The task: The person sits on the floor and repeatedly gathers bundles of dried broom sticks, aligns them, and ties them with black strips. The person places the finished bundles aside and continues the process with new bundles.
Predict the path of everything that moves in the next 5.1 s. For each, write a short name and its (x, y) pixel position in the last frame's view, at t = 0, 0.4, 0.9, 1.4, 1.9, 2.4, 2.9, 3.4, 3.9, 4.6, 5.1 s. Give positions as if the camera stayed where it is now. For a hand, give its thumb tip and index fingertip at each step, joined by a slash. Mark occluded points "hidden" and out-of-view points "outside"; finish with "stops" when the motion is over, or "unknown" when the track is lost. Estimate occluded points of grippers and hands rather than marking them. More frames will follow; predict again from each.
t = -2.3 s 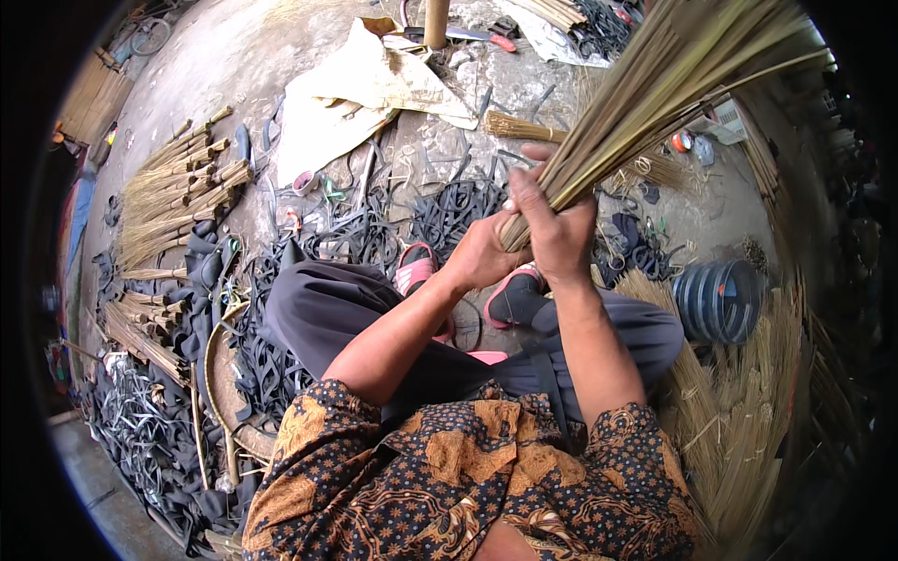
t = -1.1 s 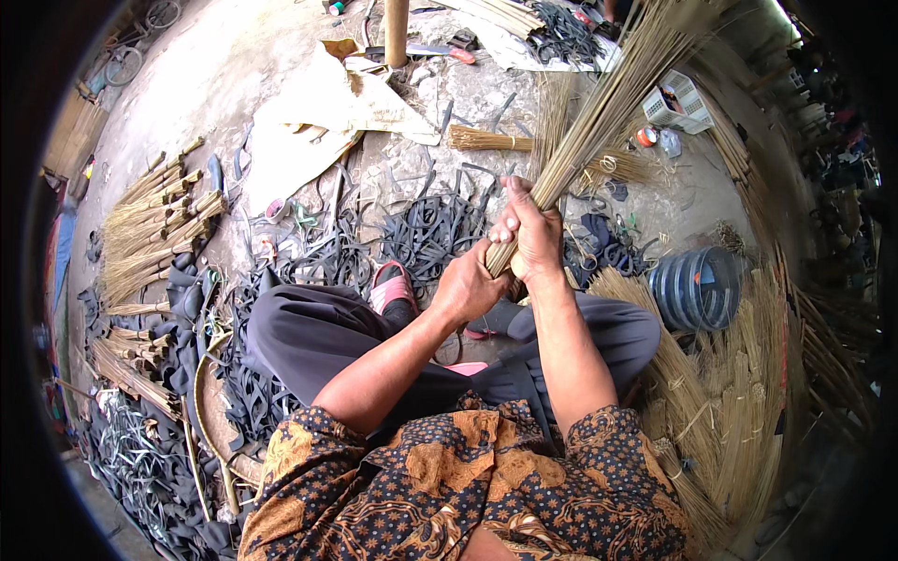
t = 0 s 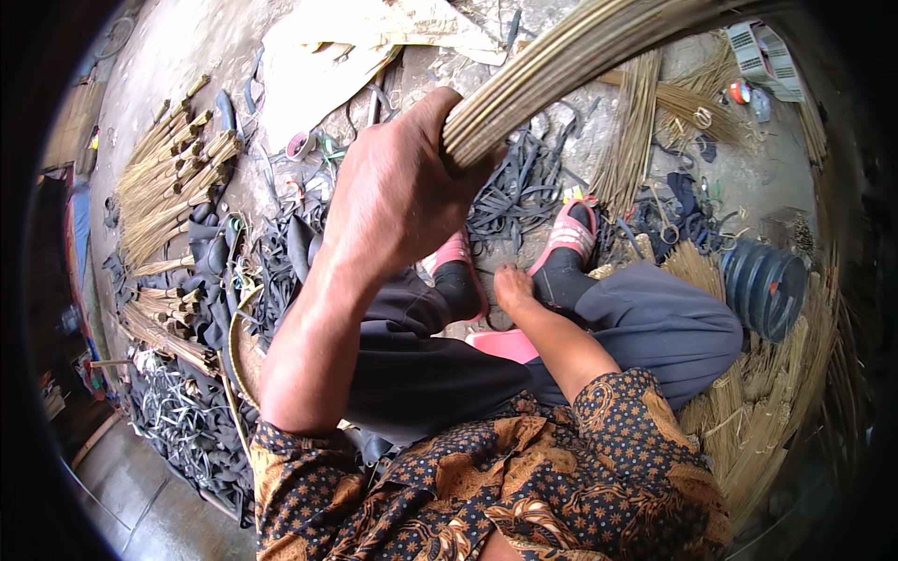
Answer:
dried broom stick bundle: (561, 63) (594, 73) (689, 98) (710, 143) (764, 260) (694, 150) (659, 111) (758, 277) (681, 177) (634, 184) (649, 103)
black rubber strip: hidden (524, 213) (573, 175) (557, 157) (573, 265) (538, 195) (527, 212) (573, 286) (526, 207) (542, 221) (547, 226)
left hand: (492, 154)/(462, 128) (491, 161)/(454, 140) (531, 154)/(501, 141) (537, 180)/(530, 154) (575, 353)/(559, 323) (537, 218)/(514, 209) (519, 188)/(499, 174) (572, 371)/(544, 352) (524, 236)/(507, 220) (544, 221)/(512, 203) (525, 186)/(494, 188)
right hand: (499, 282)/(504, 273) (521, 211)/(522, 213) (585, 220)/(559, 218) (574, 182)/(549, 207) (581, 234)/(579, 225) (550, 200)/(558, 188) (550, 252)/(532, 269) (584, 251)/(583, 241) (549, 187)/(535, 193) (571, 239)/(563, 259) (593, 309)/(588, 322)

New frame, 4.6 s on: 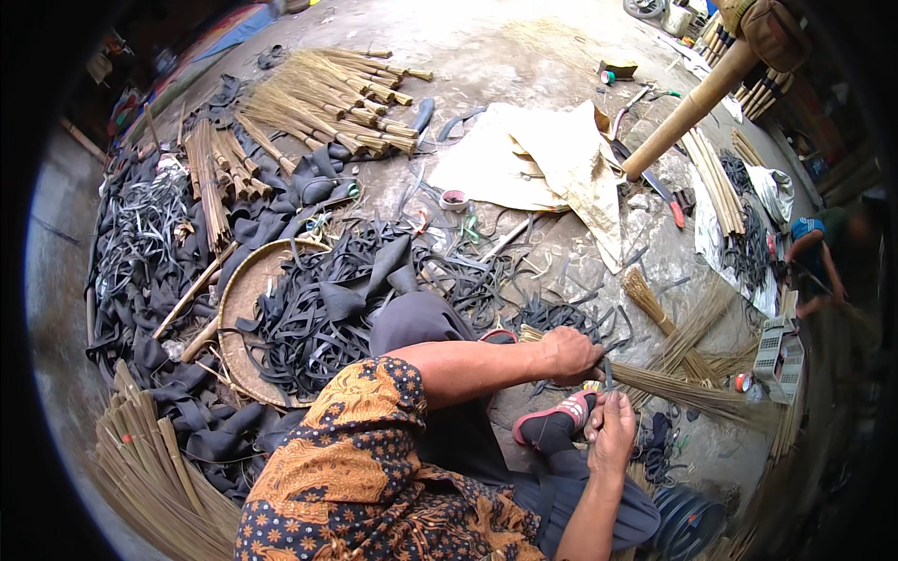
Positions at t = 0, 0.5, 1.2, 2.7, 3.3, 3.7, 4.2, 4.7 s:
dried broom stick bundle: (659, 386) (698, 343) (720, 381) (738, 290) (673, 235) (637, 153) (671, 158) (610, 149)
black rubber strip: (608, 373) (615, 374) (620, 367) (647, 332) (614, 360) (638, 291) (651, 240) (577, 154)
left hand: (596, 378)/(583, 357) (616, 348)/(591, 339) (616, 379)/(606, 362) (644, 343)/(635, 348) (682, 303)/(665, 315) (682, 240)/(655, 263) (680, 205)/(669, 213) (610, 232)/(601, 228)
right hand: (617, 392)/(603, 402) (611, 435)/(600, 443) (644, 390)/(661, 365) (659, 356)/(667, 354) (562, 405)/(558, 405) (535, 395)/(547, 375) (668, 425)/(687, 407) (638, 424)/(659, 400)

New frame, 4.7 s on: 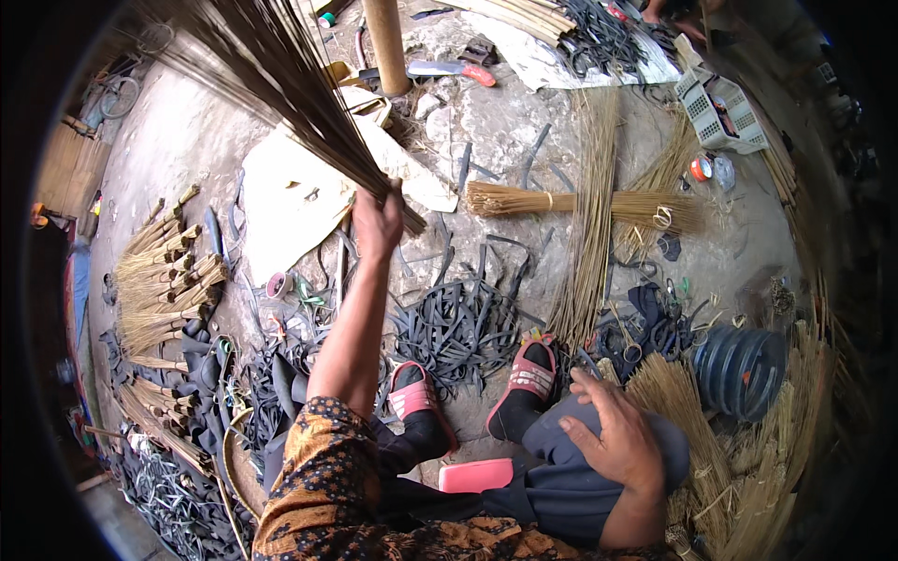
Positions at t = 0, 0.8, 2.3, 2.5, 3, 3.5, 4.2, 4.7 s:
dried broom stick bundle: (316, 119) (53, 327) hidden hidden hidden hidden hidden hidden
black rubber strip: (221, 245) (88, 301) hidden hidden hidden hidden hidden hidden
left hand: (398, 189)/(390, 192) (101, 257)/(123, 254) (397, 188)/(393, 192) (440, 189)/(434, 190) (419, 204)/(412, 201) (407, 202)/(404, 206) (433, 206)/(428, 208) (433, 205)/(432, 207)
right hand: (566, 422)/(580, 369) (559, 410)/(565, 372) (693, 514)/(690, 505) (681, 556)/(686, 550) outside outside outside outside

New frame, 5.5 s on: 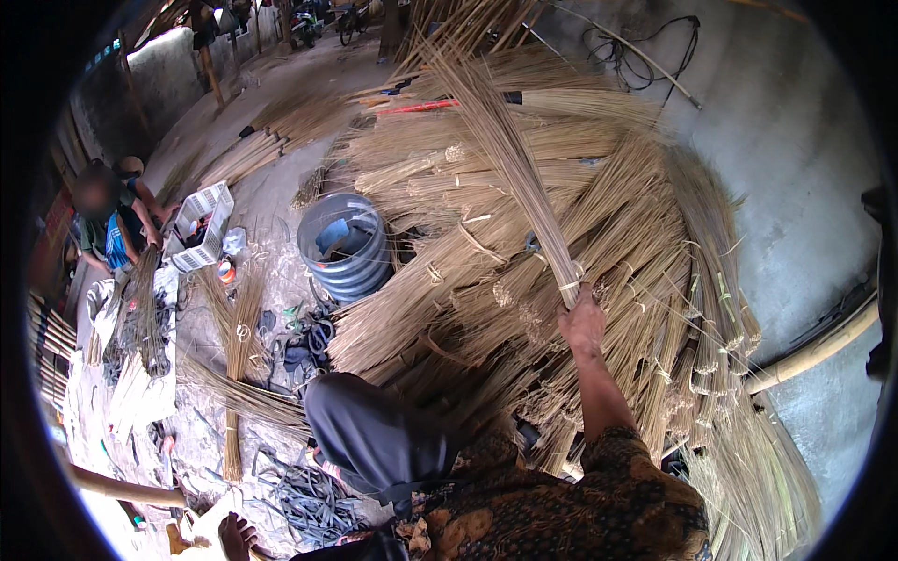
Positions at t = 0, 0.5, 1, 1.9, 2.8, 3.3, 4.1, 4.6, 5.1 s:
stick bundle with pale tie: (519, 182) (596, 178) (576, 206) stops
thin dried strand: hidden hidden hidden hidden (345, 409) (318, 286) (173, 421) (239, 414) (244, 400)
right hand: (561, 313)/(584, 292) (568, 233)/(577, 238) (649, 276)/(666, 277) (676, 346)/(686, 324) (328, 372)/(338, 363) (340, 385)/(318, 382) (328, 440)/(319, 436) (282, 408)/(275, 401) (278, 424)/(283, 432)

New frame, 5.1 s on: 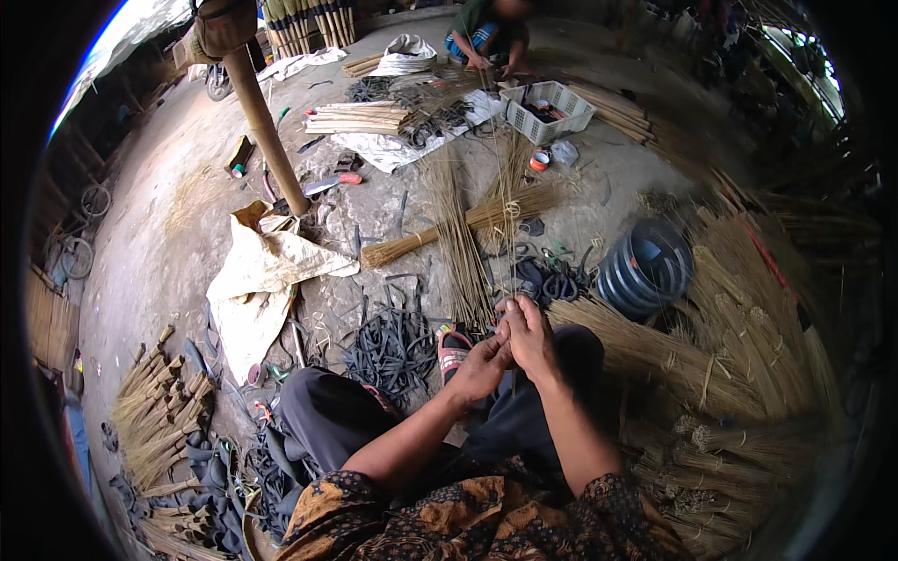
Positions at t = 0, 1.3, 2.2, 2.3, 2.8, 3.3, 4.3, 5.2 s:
greenish broom stick bundle: outside outside outside outside outside outside (740, 515) (446, 122)
green leaf tie: hidden hidden hidden hidden hidden hidden (700, 517) (577, 406)
left hand: (516, 346)/(525, 340) (255, 287)/(275, 293) (366, 271)/(364, 280) (379, 295)/(375, 294) (362, 300)/(353, 298) (357, 304)/(347, 303) (370, 301)/(361, 301) (522, 160)/(525, 153)
right hand: (509, 304)/(499, 310) (523, 290)/(519, 289) (679, 372)/(683, 367) (712, 419)/(717, 414) outside outside (725, 520)/(715, 501) (480, 370)/(508, 341)

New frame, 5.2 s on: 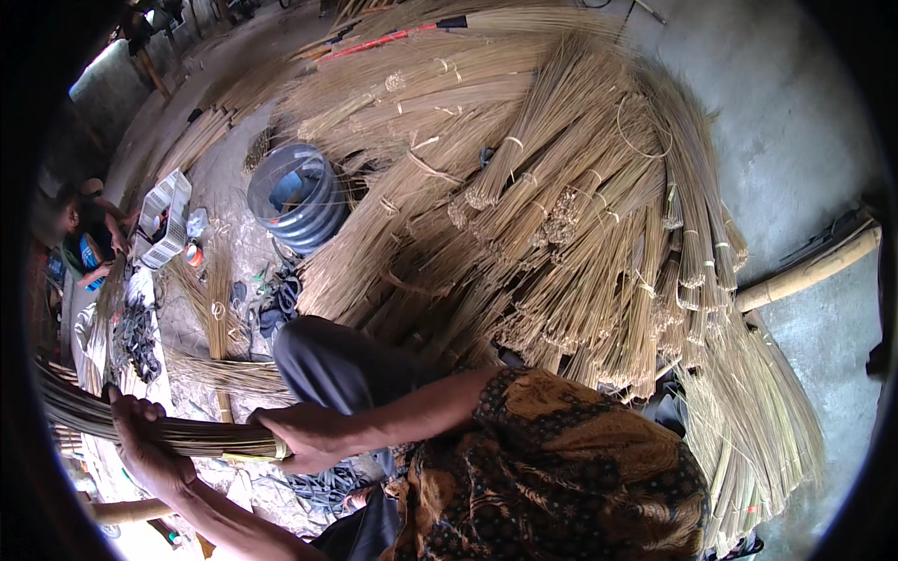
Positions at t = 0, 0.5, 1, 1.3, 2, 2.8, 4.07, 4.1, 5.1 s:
greenish broom stick bundle: (105, 418) (124, 272) (265, 222) (194, 393) outside (281, 477) (297, 478) (295, 481) outside
green leaf tie: (272, 449) (181, 360) (280, 202) (440, 126) hidden hidden hidden hidden hidden
thin bunch of broom sticks: hidden hidden hidden hidden hidden hidden (285, 452) (284, 452) (237, 387)
left hand: (112, 398)/(115, 377) (210, 441)/(157, 370) (239, 443)/(218, 430) (235, 560)/(217, 559) outside (338, 462)/(339, 456) (335, 465)/(342, 464) (336, 465)/(343, 465) (286, 533)/(293, 536)
right hand: (282, 462)/(263, 427) (185, 389)/(182, 342) (229, 242)/(235, 235) (385, 146)/(380, 148) (288, 521)/(285, 504) (330, 467)/(340, 464) (331, 457)/(336, 456) (331, 457)/(336, 456) (302, 347)/(289, 322)

